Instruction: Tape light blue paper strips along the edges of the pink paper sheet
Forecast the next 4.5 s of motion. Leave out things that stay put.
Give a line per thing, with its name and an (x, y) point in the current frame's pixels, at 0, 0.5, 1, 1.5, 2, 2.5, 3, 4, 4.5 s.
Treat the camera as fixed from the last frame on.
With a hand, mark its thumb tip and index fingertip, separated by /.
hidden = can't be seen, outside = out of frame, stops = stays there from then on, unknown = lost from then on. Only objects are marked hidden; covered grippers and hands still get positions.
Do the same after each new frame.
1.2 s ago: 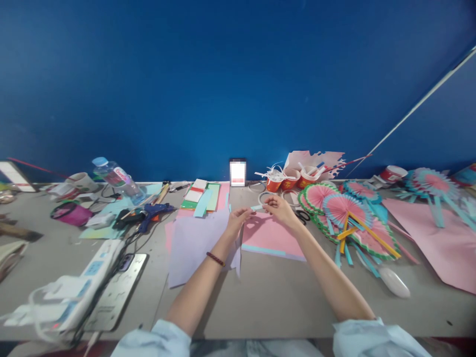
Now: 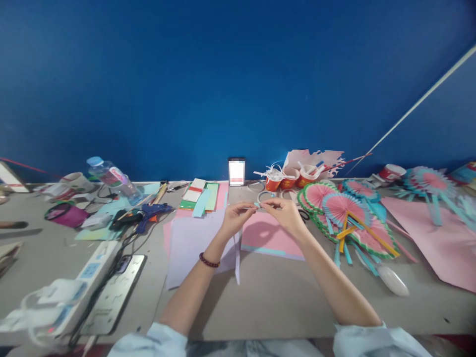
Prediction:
left hand: (256, 209)/(257, 208) (258, 213)/(264, 213) (260, 214)/(267, 215) (260, 214)/(266, 214) (259, 213)/(265, 214) (258, 213)/(264, 213) (258, 214)/(265, 214) (249, 203)/(251, 202) (248, 203)/(251, 201)

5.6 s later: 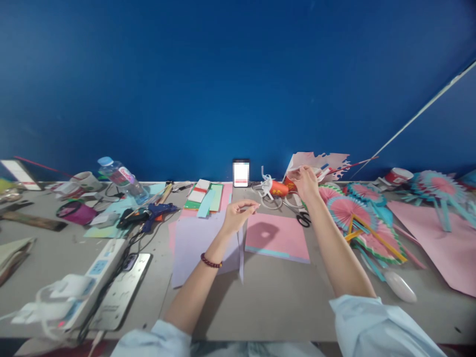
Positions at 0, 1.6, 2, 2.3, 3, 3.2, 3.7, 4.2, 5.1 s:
small light blue paper strip: hidden (264, 174) (268, 177) hidden hidden hidden (262, 200) (274, 190) (270, 191)
red paper cup full of white strips: (278, 188) (267, 184) (263, 198) (257, 213) (260, 218) (258, 220) (259, 221) (261, 217) (258, 214)
left hand: (257, 206)/(258, 206) (253, 203)/(253, 204) (247, 199)/(249, 198) (259, 212)/(252, 191) (255, 212)/(250, 194) (254, 211)/(250, 195) (254, 212)/(254, 198) (255, 209)/(252, 196) (253, 209)/(251, 195)
right hand: (300, 166)/(300, 170) (272, 179)/(272, 176) (272, 187)/(270, 185) unknown

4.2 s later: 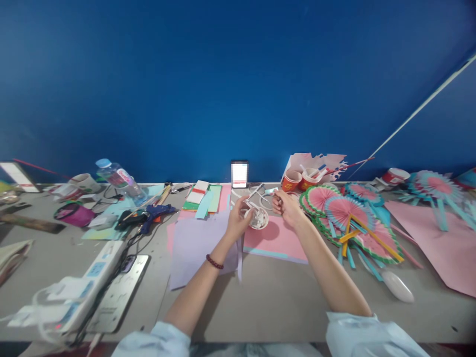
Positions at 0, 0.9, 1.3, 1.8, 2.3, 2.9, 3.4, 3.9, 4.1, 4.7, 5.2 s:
small light blue paper strip: (271, 191) (267, 193) (278, 199) (280, 203) (274, 204) (268, 195) (254, 212) (254, 210) (254, 208) (265, 211) (254, 216)
left hand: (253, 210)/(249, 197) (250, 210)/(248, 196) (242, 205)/(241, 191) (252, 206)/(255, 197) (265, 220)/(268, 201) (239, 200)/(235, 189) (234, 196)/(237, 195) (241, 201)/(249, 195) (241, 204)/(248, 193) (245, 207)/(245, 192) (231, 202)/(236, 188)
right hand: (273, 190)/(275, 196) (273, 191)/(267, 190) (283, 195)/(280, 184) (284, 201)/(276, 195) (278, 198)/(274, 202) (274, 193)/(261, 200) (253, 212)/(243, 206) (258, 209)/(248, 196) (261, 208)/(248, 199) (268, 211)/(255, 197) (259, 216)/(247, 202)

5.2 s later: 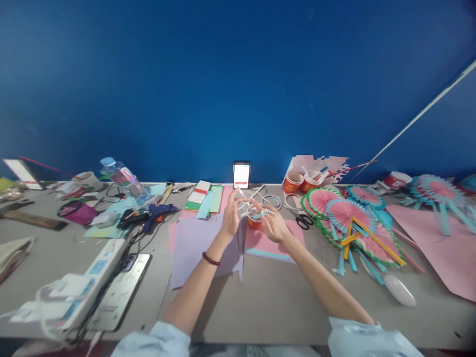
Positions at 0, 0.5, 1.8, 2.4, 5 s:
small light blue paper strip: (257, 216) (266, 207) (263, 204) (258, 198) (238, 190)
left hand: (234, 202)/(239, 188) (251, 212)/(254, 196) (260, 209)/(254, 192) (254, 204)/(248, 191) (236, 194)/(234, 187)
right hand: (261, 216)/(249, 203) (272, 205)/(257, 198) (266, 204)/(268, 203) (259, 228)/(255, 204) unknown

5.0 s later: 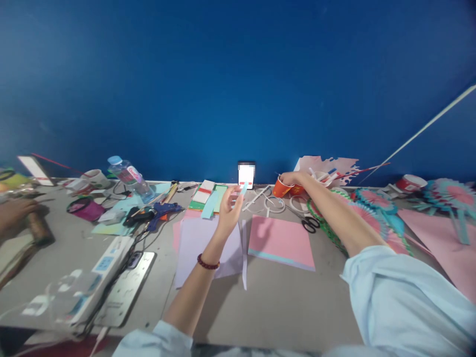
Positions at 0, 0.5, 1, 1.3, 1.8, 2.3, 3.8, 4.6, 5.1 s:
loose white backing strips: (258, 196) (258, 196) (258, 196) (258, 196) (258, 196) (258, 196) (251, 198) (274, 173) (278, 182)

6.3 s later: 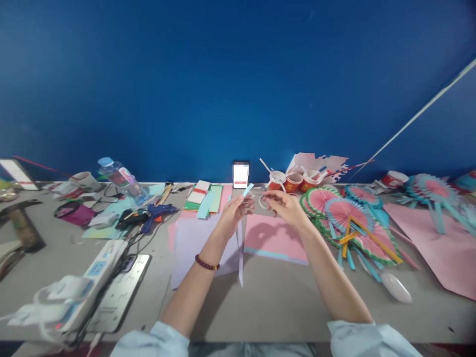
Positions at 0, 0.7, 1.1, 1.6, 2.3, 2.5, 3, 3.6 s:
small light blue paper strip: (248, 190) (256, 195) (255, 194) (254, 193) (261, 197) (263, 197) (256, 198) (252, 197)
left hand: (245, 196)/(251, 197) (251, 199)/(262, 200) (253, 199)/(258, 200) (251, 200)/(248, 201) (259, 205)/(256, 208) (254, 202)/(258, 204) (257, 205)/(253, 204) (255, 203)/(250, 203)
right hand: (266, 200)/(262, 194) (264, 202)/(263, 199) (263, 201)/(263, 202) (260, 205)/(266, 189) (262, 204)/(269, 187) (264, 203)/(272, 187) (262, 203)/(269, 187) (258, 206)/(266, 190)

